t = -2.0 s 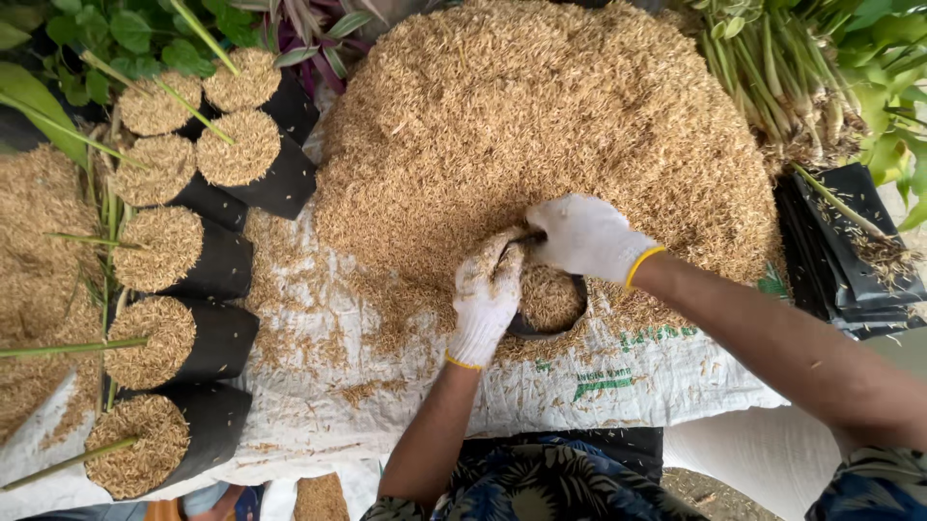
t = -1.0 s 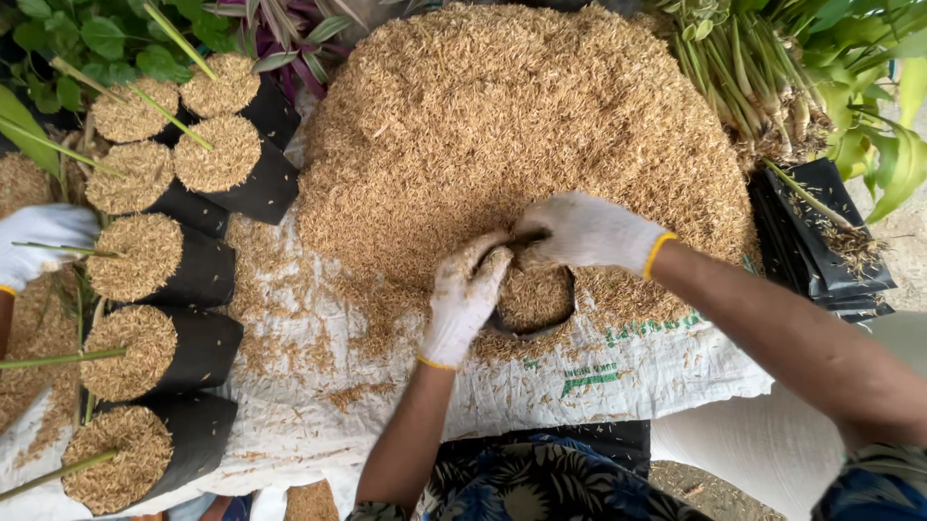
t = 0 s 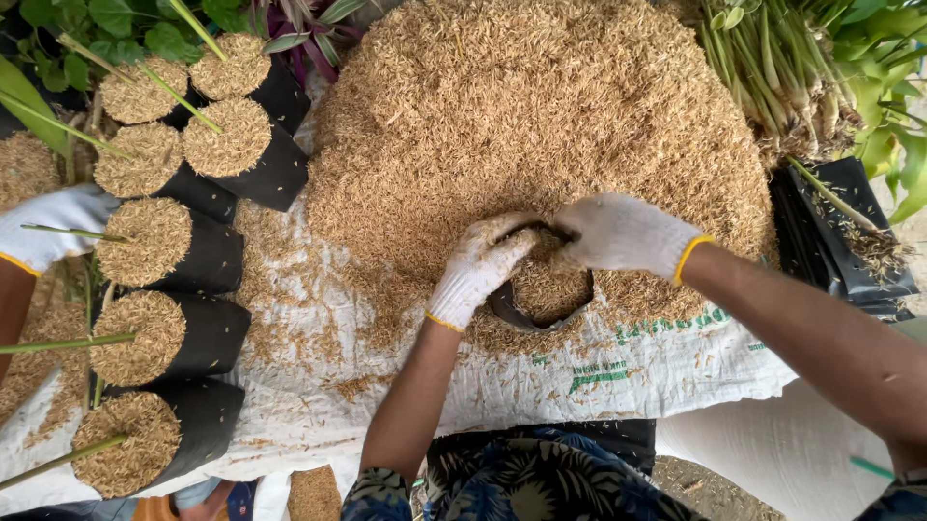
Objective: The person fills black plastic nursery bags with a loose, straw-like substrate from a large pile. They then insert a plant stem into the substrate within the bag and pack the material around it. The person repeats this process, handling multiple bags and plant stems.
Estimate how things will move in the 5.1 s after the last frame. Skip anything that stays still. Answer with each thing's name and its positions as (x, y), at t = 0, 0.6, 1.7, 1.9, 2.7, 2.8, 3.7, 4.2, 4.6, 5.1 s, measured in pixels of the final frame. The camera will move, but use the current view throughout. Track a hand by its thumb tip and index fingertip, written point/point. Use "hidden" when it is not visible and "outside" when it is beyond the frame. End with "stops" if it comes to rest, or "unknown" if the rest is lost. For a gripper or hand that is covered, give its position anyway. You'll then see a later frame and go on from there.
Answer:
left hand: (538, 231)/(538, 214) (520, 228)/(511, 209) (530, 244)/(535, 221) (540, 239)/(544, 229) (541, 232)/(553, 216) (536, 228)/(536, 218) (543, 229)/(553, 214) (528, 227)/(538, 210) (541, 228)/(552, 216) (525, 230)/(531, 216)
right hand: (574, 251)/(562, 238) (535, 232)/(535, 227) (561, 255)/(556, 242) (564, 258)/(564, 252) (572, 258)/(560, 244) (553, 241)/(554, 235) (560, 247)/(560, 235) (538, 245)/(531, 221) (555, 252)/(557, 243) (537, 242)/(536, 236)

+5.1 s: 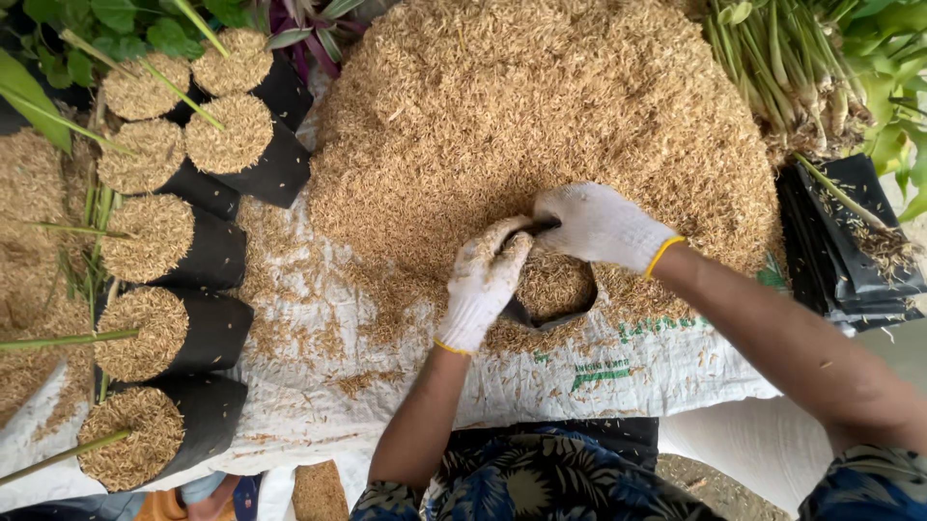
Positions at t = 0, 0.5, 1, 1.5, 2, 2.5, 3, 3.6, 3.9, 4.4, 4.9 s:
left hand: (526, 227)/(532, 213) (545, 222)/(546, 214) (542, 230)/(549, 204) (525, 218)/(531, 207) (531, 249)/(506, 206) (536, 258)/(519, 206) (536, 255)/(523, 205) (536, 257)/(525, 215) (538, 249)/(524, 212) (539, 264)/(523, 219) (545, 269)/(527, 210)
right hand: (538, 239)/(538, 233) (547, 235)/(557, 225) (558, 253)/(554, 221) (551, 239)/(537, 226) (574, 244)/(558, 195) (555, 263)/(535, 215) (542, 265)/(536, 224) (540, 264)/(542, 229) (548, 259)/(542, 228) (545, 260)/(543, 228) (547, 268)/(537, 225)

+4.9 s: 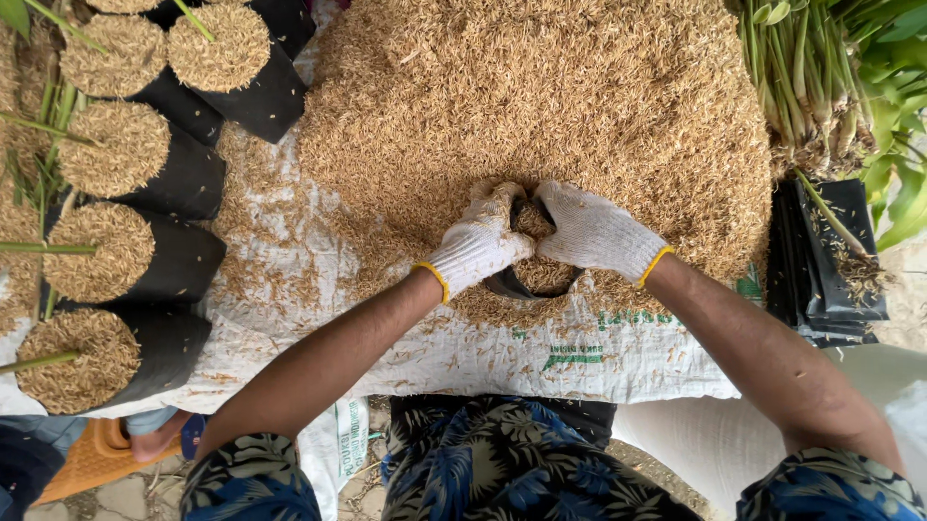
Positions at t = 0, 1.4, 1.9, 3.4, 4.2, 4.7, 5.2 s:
black plastic nursery bag with rice husks: (535, 252) (534, 254) (533, 254) (552, 262) stops
green plant stem cutting: hidden hidden hidden hidden (591, 143) (528, 161) (519, 137)
dry yellowish stem sheath: hidden hidden hidden hidden (589, 121) (650, 165) (610, 170)
left hand: (539, 251)/(529, 188) (532, 239)/(540, 190) (522, 238)/(529, 182) (460, 232)/(444, 199) (548, 181)/(546, 157) (521, 158)/(540, 149) (553, 118)/(543, 122)
right hand: (543, 249)/(538, 205) (560, 245)/(539, 213) (551, 254)/(531, 205) (853, 120)/(849, 69) (627, 219)/(639, 158) (582, 203)/(574, 186) (611, 202)/(599, 195)

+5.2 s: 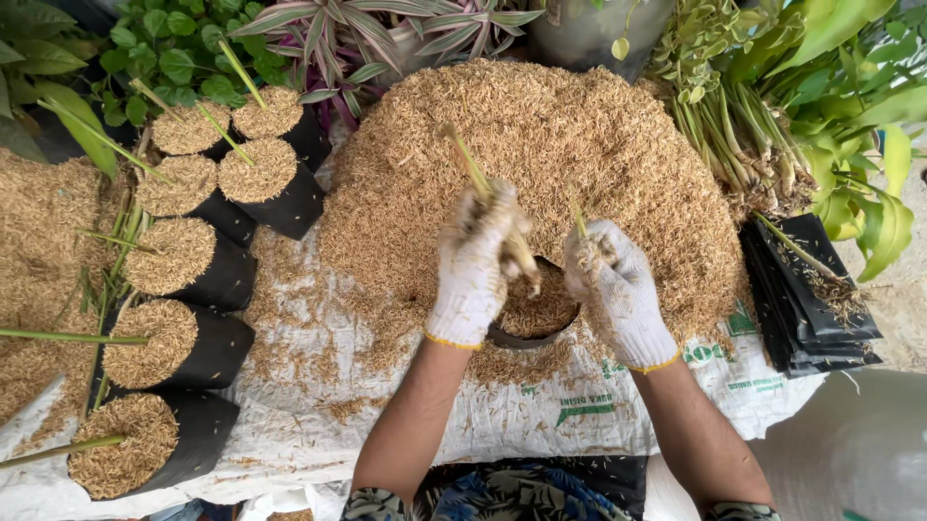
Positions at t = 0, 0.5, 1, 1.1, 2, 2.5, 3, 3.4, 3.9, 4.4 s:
black plastic nursery bag with rice husks: (533, 305) (533, 305) (533, 305) (533, 305) (533, 305) (533, 305) (533, 305) (514, 289) (519, 292) (523, 301)
green plant stem cutting: (492, 207) (495, 231) (486, 223) (482, 224) (519, 240) (554, 259) (563, 269) (553, 281) (549, 276) (557, 284)
dry yellowish stem sheath: (582, 229) (544, 224) (615, 210) (638, 225) (630, 475) stops
left hand: (515, 189)/(510, 194) (547, 230)/(550, 199) (495, 196)/(513, 209) (476, 199)/(503, 205) (543, 234)/(552, 230) (558, 275)/(550, 210) (496, 310)/(475, 257) (465, 307)/(462, 265) (518, 332)/(468, 270) (538, 344)/(472, 280)
right hand: (577, 250)/(566, 245) (540, 248)/(536, 218) (568, 228)/(556, 232) (566, 236)/(549, 238) (623, 327)/(610, 319) (535, 278)/(533, 267) (558, 274)/(537, 253) (561, 286)/(532, 272) (538, 283)/(532, 269) (553, 289)/(532, 275)

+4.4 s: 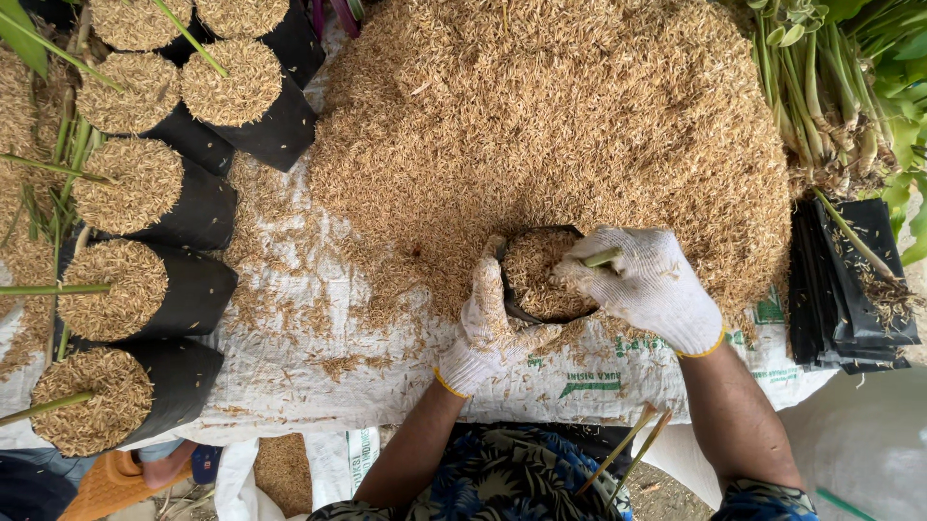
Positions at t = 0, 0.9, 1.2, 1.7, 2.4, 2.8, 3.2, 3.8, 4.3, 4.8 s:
green plant stem cutting: (589, 262) (586, 259) (587, 267) (565, 265) (579, 284) (569, 265) (572, 264) stops
left hand: (556, 323)/(490, 245) (556, 325)/(491, 247) (555, 328)/(493, 248) (553, 326)/(493, 244) (544, 329)/(492, 246) (539, 335)/(490, 250) (534, 316)/(514, 248) (219, 61)/(225, 53) (531, 295)/(521, 247) (499, 294)/(486, 246)
right hand: (586, 270)/(564, 251) (579, 271)/(553, 257) (577, 270)/(552, 273) (553, 268)/(542, 272) (557, 275)/(538, 270) (554, 270)/(531, 259) (602, 296)/(566, 283) (684, 272)/(708, 238) (638, 300)/(706, 249) (657, 270)/(712, 203)

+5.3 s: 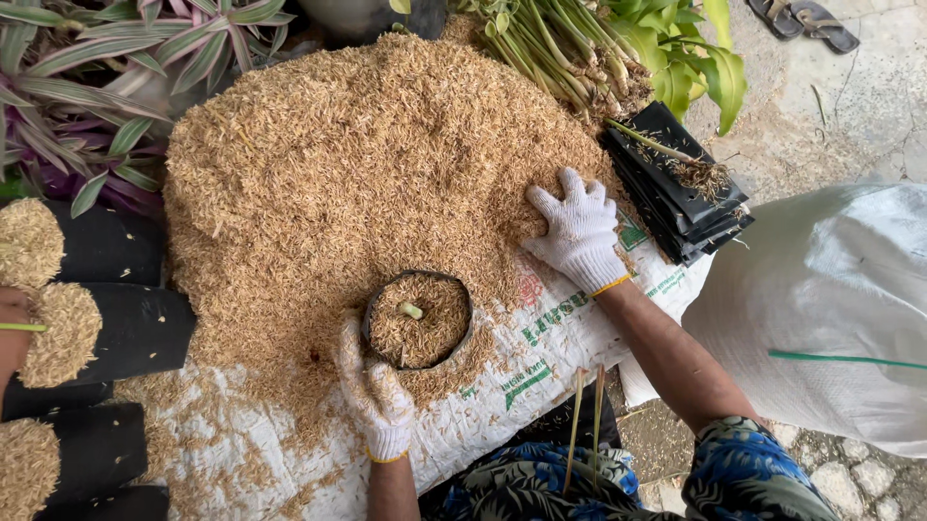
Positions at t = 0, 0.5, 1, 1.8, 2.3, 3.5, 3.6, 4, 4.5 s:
left hand: (377, 368)/(349, 329) (387, 347)/(345, 334) (372, 353)/(330, 315) (397, 316)/(380, 288) (377, 321)/(383, 290) (364, 307)/(360, 265) (368, 306)/(368, 266) (367, 292)/(373, 267) (367, 329)/(360, 311)
right hand: (520, 249)/(531, 191) (533, 251)/(541, 200) (473, 248)/(474, 200) (427, 305)/(433, 230) (464, 288)/(463, 225) (438, 337)/(404, 235) (440, 339)/(404, 235) (438, 350)/(402, 240) (431, 351)/(384, 245)

